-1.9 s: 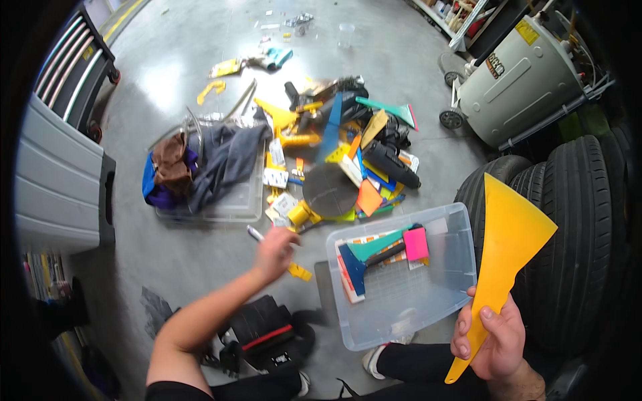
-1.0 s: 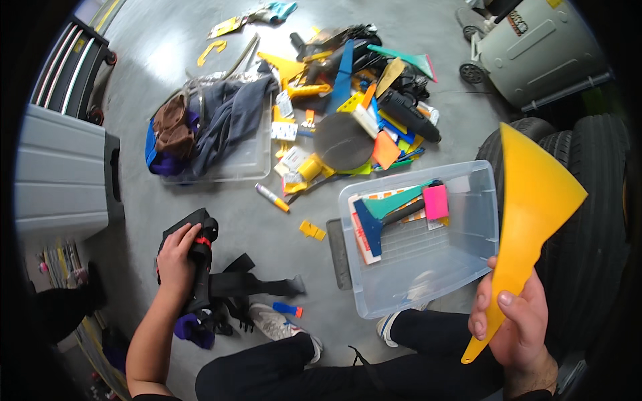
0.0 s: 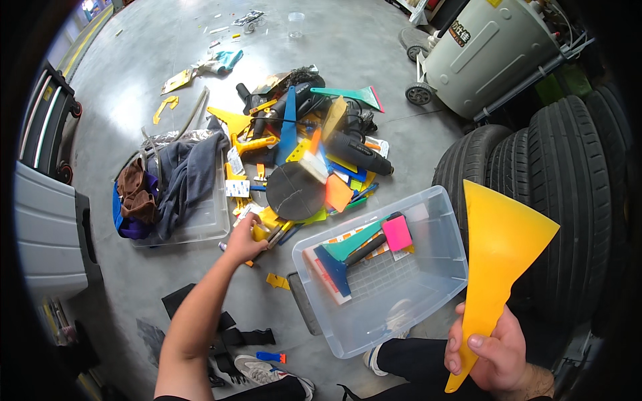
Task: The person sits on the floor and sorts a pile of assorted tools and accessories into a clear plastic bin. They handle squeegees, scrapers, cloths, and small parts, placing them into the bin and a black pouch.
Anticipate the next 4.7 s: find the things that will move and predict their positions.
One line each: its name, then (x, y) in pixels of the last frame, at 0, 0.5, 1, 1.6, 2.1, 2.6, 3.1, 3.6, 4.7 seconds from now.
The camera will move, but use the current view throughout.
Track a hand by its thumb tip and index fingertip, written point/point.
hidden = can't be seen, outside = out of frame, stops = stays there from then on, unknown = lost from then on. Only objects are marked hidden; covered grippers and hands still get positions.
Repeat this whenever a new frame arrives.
large yellow triangular scraper: (499, 256) (468, 259) (458, 261) (465, 273) (455, 272) (447, 276) (448, 271) (442, 271) (435, 270)
yellow tape roll: (261, 232) (234, 257) (220, 267) (207, 277) stops
round black and yellow polishing pad: (296, 190) (296, 190) (296, 190) (295, 192) (231, 214) (193, 223) (119, 226) (131, 276) (140, 265)
left hand: (263, 243)/(258, 224) (235, 265)/(227, 258) (219, 274)/(209, 264) (285, 197)/(270, 191) (215, 210)/(220, 202) (217, 224)/(223, 226) (134, 222)/(139, 221) (143, 287)/(142, 283) (245, 238)/(241, 218)
right hand: (472, 337)/(461, 303) (449, 342)/(440, 308) (440, 338)/(432, 306) (443, 351)/(435, 320) (439, 351)/(429, 318) (431, 353)/(422, 319) (431, 346)/(421, 315) (426, 338)/(417, 313) (422, 346)/(413, 315)

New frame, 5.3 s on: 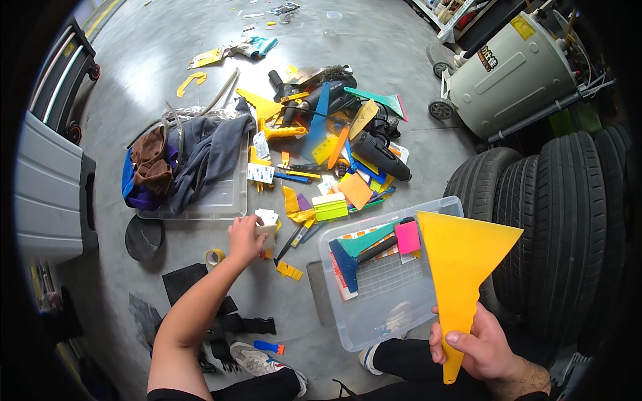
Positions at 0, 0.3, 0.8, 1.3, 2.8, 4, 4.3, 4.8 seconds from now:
large yellow triangular scraper: (461, 267) (500, 248) (513, 249) (519, 243) (502, 263) (488, 257) (484, 266) (468, 278)
white felt-edged squeegee cards: (265, 239) (274, 204) (332, 195) (347, 190) (338, 153) (373, 295) (383, 314) (384, 317)
lime green squeegee card: (330, 207) (330, 207) (330, 207) (330, 206) hidden (390, 318) (385, 328) (386, 337)
left hand: (265, 236)/(260, 222) (255, 197)/(258, 190) (322, 200)/(311, 193) (324, 206)/(317, 190) (336, 180)/(324, 171) (372, 277)/(370, 210) (364, 276)/(374, 229) (366, 271)/(376, 249)
right hand: (447, 334)/(437, 307) (472, 314)/(464, 287) (483, 315)/(474, 287) (497, 309)/(485, 284) (476, 317)/(467, 297) (398, 336)/(419, 300) (402, 330)/(419, 303) (390, 338)/(406, 310)

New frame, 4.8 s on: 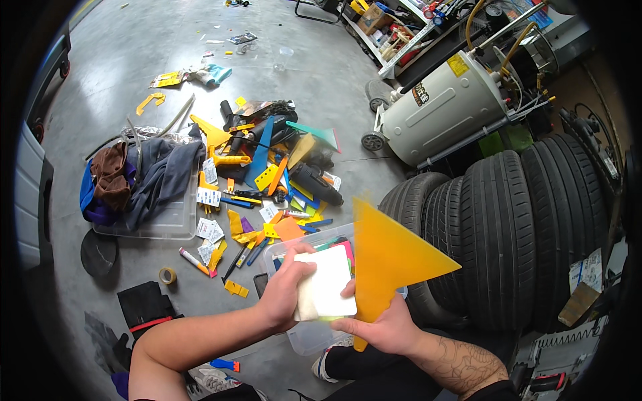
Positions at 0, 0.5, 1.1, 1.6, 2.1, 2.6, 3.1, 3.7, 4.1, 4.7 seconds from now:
large yellow triangular scraper: (388, 264) (356, 290) (388, 257) (449, 253) (463, 264) (445, 258) (412, 246) (420, 243) (412, 242) (373, 262)
white felt-edged squeegee cards: (324, 284) (315, 276) (337, 286) (386, 283) (412, 288) (392, 278) (352, 277) (369, 271) (358, 274) (342, 276)
lime green squeegee card: (331, 318) (328, 294) (325, 265) (386, 260) (419, 277) (393, 264) (335, 255) hidden hidden (331, 246)
orange squeegee card: (289, 230) (289, 230) (289, 230) (289, 230) (292, 230) (280, 193) (313, 268) (336, 273) (340, 299) hidden
left hand: (308, 269)/(314, 253) (312, 263)/(304, 245) (337, 290)/(326, 256) (276, 192)/(276, 186) (282, 235)/(283, 216) (269, 192)/(263, 187) (307, 264)/(311, 229) (327, 283)/(318, 266) (348, 320)/(335, 260) (337, 278)/(323, 260)
right hand: (334, 316)/(343, 293) (337, 310)/(329, 296) (345, 300)/(343, 291) (402, 292)/(400, 271) (423, 304)/(416, 287) (413, 291)/(405, 279) (368, 282)/(367, 267) (383, 270)/(377, 270) (375, 269)/(364, 264) (361, 285)/(359, 285)

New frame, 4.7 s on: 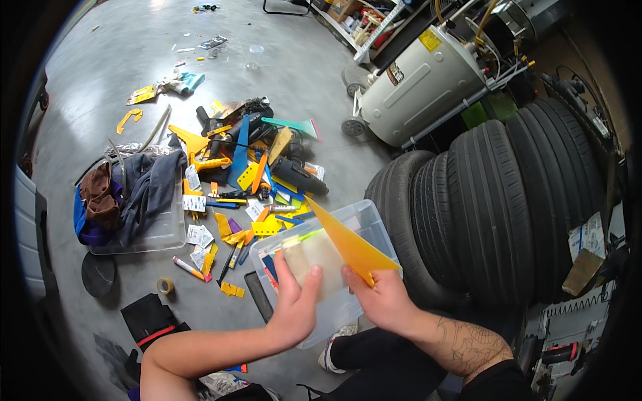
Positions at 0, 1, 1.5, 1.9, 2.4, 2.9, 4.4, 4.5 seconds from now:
large yellow triangular scraper: (353, 248) (344, 229) (329, 240) (322, 245) (337, 239) (370, 215) (350, 252) (351, 252)
white felt-edged squeegee cards: (314, 265) (333, 248) (330, 240) (329, 234) (325, 266) stops
clear plastic bin: (326, 273) (326, 273) (326, 273) (326, 273) (326, 273) (334, 260) (315, 301) (317, 301)
left hand: (316, 267)/(302, 250) (297, 289)/(300, 273) (304, 277)/(308, 267) (294, 277)/(301, 266) (319, 263)/(316, 254) (302, 256)/(306, 240) (275, 211)/(281, 197) (280, 204)/(288, 189)
right hand: (342, 272)/(343, 273) (347, 247)/(350, 239) (336, 247)/(341, 236) (331, 252)/(337, 232) (343, 251)/(341, 240) (380, 227)/(384, 212) (357, 264)/(362, 250) (357, 264)/(362, 250)

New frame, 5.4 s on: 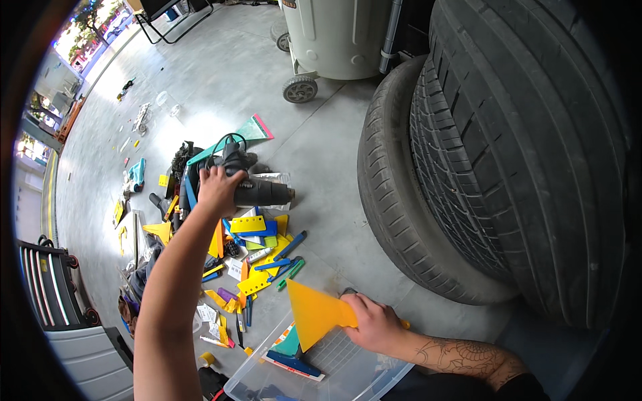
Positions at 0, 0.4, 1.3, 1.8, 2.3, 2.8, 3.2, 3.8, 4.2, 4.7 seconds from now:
large yellow triangular scraper: (319, 313) (319, 314) (322, 308) (330, 311) (147, 356) outside outside (196, 349) (200, 367) outside
clear plastic bin: (319, 359) (319, 360) (319, 363) (309, 367) (315, 370) stops
black heat gun: (256, 192) (272, 166) (283, 165) stops
white triangular scraper with blue edge: hidden hidden hidden (149, 307) outside outside (210, 398) (198, 374) (195, 380) outside
blue ribbed squeegee block: (259, 229) (259, 229) (254, 237) (154, 255) (222, 332) (301, 360) (276, 184) (237, 219) stops
yellow perforated squeegee card: (248, 224) (248, 224) (235, 243) (112, 292) (163, 368) outside (170, 382) (161, 378) (150, 370) (181, 335)
left hand: (231, 205)/(242, 177) (266, 186)/(256, 159) (241, 259)/(227, 241) (135, 305)/(144, 291) outside outside (197, 399)/(225, 389) (176, 373)/(190, 357) (168, 367)/(177, 355) (201, 335)/(214, 340)
right hand: (346, 325)/(345, 301) (346, 325)/(345, 301) (345, 320)/(346, 298) (336, 309)/(335, 295) (155, 377)/(165, 379) outside (185, 359)/(180, 363) (187, 378)/(207, 345) (206, 399)/(215, 389) outside

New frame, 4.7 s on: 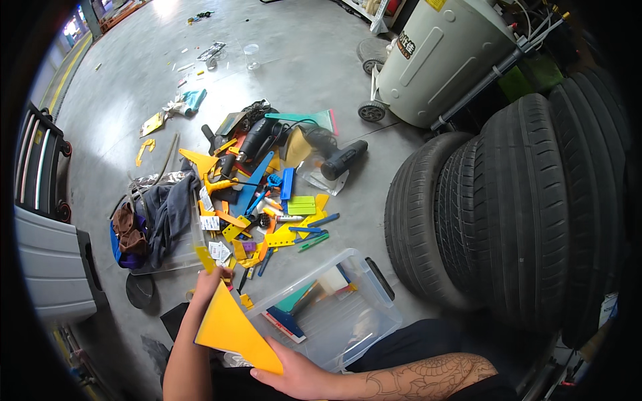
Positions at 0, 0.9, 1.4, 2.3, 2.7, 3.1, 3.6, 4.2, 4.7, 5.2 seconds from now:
large yellow triangular scraper: (233, 331) (441, 335) (431, 329) (441, 330) (432, 330) (426, 332) (421, 329) (417, 322) (419, 330) (397, 324)
white triangular scraper with blue edge: (223, 346) (421, 332) (411, 330) (423, 334) (414, 335) (407, 337) (400, 331) (398, 322) (402, 331) (378, 326)
yellow perforated squeegee card: (206, 259) (255, 293) stops
lime green ridged squeegee: (302, 206) (306, 202) (260, 196) (321, 276) (328, 272) (329, 271) (334, 272) (332, 279) stops
slim orange scraper stick: (230, 220) (230, 220) (230, 220) (230, 220) (230, 220) (230, 220) (230, 220) (235, 221) (245, 221) (227, 234)
left hand: (221, 266)/(229, 274) (300, 213)/(303, 194) (253, 192)/(261, 194) (319, 284)/(310, 280) (327, 280)/(314, 275) (326, 280)/(313, 275) (331, 282)/(314, 275) (231, 230)/(231, 214) (232, 232)/(235, 218) (235, 253)/(224, 245)
right hand: (250, 361)/(251, 326) (414, 374)/(412, 348) (409, 378)/(403, 348) (416, 378)/(410, 349) (411, 381)/(404, 350) (404, 382)/(397, 351) (401, 380)/(391, 349) (400, 362)/(392, 338) (395, 367)/(397, 342) (377, 368)/(375, 342)

